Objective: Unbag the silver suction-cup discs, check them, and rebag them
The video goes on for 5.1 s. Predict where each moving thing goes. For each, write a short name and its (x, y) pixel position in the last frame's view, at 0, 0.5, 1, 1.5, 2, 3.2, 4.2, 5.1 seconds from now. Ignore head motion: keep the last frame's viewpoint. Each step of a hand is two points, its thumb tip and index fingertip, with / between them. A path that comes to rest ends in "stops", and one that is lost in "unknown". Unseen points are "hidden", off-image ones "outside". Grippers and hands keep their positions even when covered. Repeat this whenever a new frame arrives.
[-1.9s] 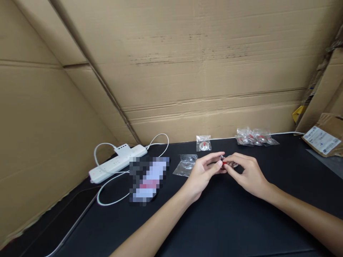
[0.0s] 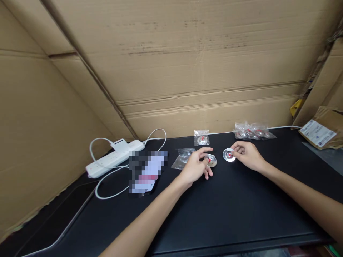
silver disc with red center: (229, 155) (225, 156) (222, 152) (221, 151) (220, 153) (218, 156) (221, 157) (222, 160)
left hand: (211, 159)/(213, 150) (213, 159)/(214, 149) (213, 151)/(214, 150) (226, 161)/(224, 143) (223, 164)/(220, 147) (223, 165)/(220, 149) (226, 167)/(224, 151) (226, 170)/(225, 153)
right hand: (231, 152)/(230, 152) (227, 154)/(228, 153) (224, 151)/(226, 150) (225, 153)/(224, 153) (222, 154)/(222, 156) (230, 154)/(228, 154) (223, 158)/(223, 156) (222, 163)/(223, 162)

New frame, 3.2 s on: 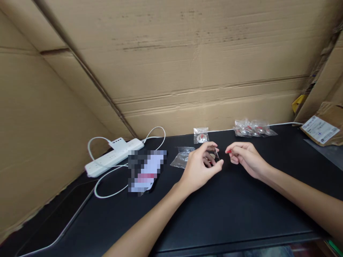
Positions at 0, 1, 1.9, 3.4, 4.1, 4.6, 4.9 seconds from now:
left hand: (222, 163)/(219, 148) (225, 166)/(224, 149) (226, 168)/(225, 151) (226, 168)/(223, 152) (227, 165)/(223, 154) (227, 165)/(224, 153) (226, 167)/(223, 149)
right hand: (230, 152)/(227, 152) (222, 157)/(223, 154) (221, 162)/(222, 160) stops

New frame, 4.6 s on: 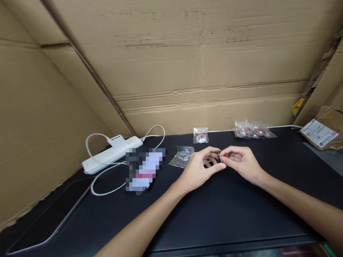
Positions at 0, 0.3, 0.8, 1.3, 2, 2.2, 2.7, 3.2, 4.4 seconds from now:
silver disc with red center: (220, 158) (221, 158) (220, 158) (220, 157) (219, 154) (219, 154) (220, 157) (221, 157) (228, 146)
left hand: (226, 166)/(224, 153) (225, 167)/(223, 149) (222, 166)/(225, 148) (223, 166)/(222, 148) (222, 163)/(221, 146) (223, 163)/(221, 146) (224, 166)/(223, 148) (224, 167)/(222, 149) (215, 163)/(211, 151)
right hand: (219, 160)/(220, 158) (220, 161)/(221, 158) (221, 161)/(221, 160) (222, 155)/(222, 157) (222, 154)/(223, 157) (222, 155)/(223, 158) (221, 157)/(222, 156) (220, 158)/(220, 157) (228, 145)/(228, 148)

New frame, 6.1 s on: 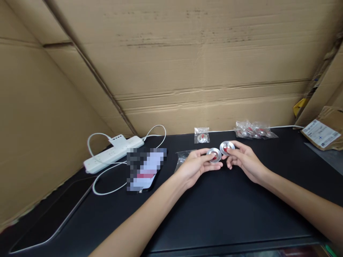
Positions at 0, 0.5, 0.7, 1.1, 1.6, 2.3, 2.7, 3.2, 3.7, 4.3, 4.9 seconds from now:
silver disc with red center: (214, 155) (212, 155) (218, 158) (216, 155) (218, 155) (219, 162) (222, 176) (218, 171) (219, 164) (221, 159) (221, 157)
silver disc with red center: (227, 148) (228, 145) (225, 150) (222, 152) (223, 153) (221, 161) (223, 176) (221, 171) (220, 164) (221, 158) (222, 157)
small clear plastic bag: (182, 159) (182, 159) (182, 159) (182, 159) (182, 159) (182, 159) (182, 159) (182, 159) (182, 159) (189, 148) (213, 162)
left hand: (218, 155)/(219, 153) (207, 145)/(215, 150) (209, 146)/(221, 155) (214, 152)/(221, 155) (217, 151)/(220, 152) (221, 158)/(218, 158) (224, 172)/(221, 164) (223, 169)/(220, 162) (222, 155)/(218, 158) (196, 152)/(188, 146) (218, 164)/(212, 160)
right hand: (226, 149)/(224, 147) (227, 147)/(225, 143) (227, 152)/(220, 145) (222, 160)/(211, 152) (220, 159)/(216, 148) (222, 160)/(217, 150) (222, 184)/(215, 178) (219, 179)/(214, 176) (220, 171)/(219, 171) (220, 164)/(219, 164) (219, 160)/(218, 163)

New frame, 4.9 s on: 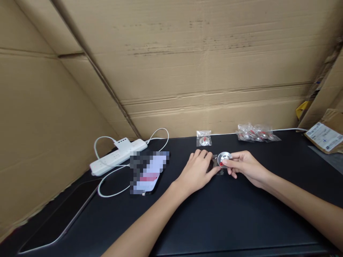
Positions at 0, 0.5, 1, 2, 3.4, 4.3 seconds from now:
silver disc with red center: (223, 160) (229, 159) (227, 161) (227, 159) (226, 167) (230, 166)
silver disc with red center: (224, 159) (229, 158) (227, 160) (227, 159) (227, 167) (231, 165)
left hand: (220, 167)/(214, 163) (224, 178)/(217, 166) (222, 178)/(220, 160) (223, 174)/(227, 150) (217, 170)/(220, 154) (213, 165)/(218, 153)
right hand: (222, 162)/(221, 165) (224, 160)/(227, 162) (223, 161)/(225, 165) (226, 160)/(223, 161) (227, 171)/(218, 169) (231, 165)/(220, 167)

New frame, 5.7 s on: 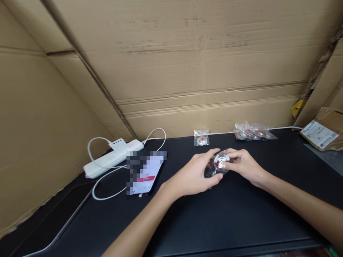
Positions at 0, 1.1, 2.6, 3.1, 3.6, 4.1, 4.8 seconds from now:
silver disc with red center: (221, 162) (219, 162) (217, 169) (222, 172) stops
silver disc with red center: (221, 161) (219, 161) (217, 168) (223, 171) stops
small clear plastic bag: (215, 166) (218, 171) (217, 167) (222, 167) (221, 169) stops
left hand: (222, 177)/(225, 153) (225, 170)/(226, 160) (222, 159)/(218, 157) (217, 156)/(219, 155) (216, 156)/(216, 153) (213, 154)/(213, 159) (216, 161)/(215, 158)
right hand: (219, 166)/(217, 163) (224, 159)/(220, 164) (222, 158)/(220, 159) (225, 156)/(221, 152) (226, 155)/(222, 149) (228, 155)/(223, 155) (222, 160)/(225, 161)

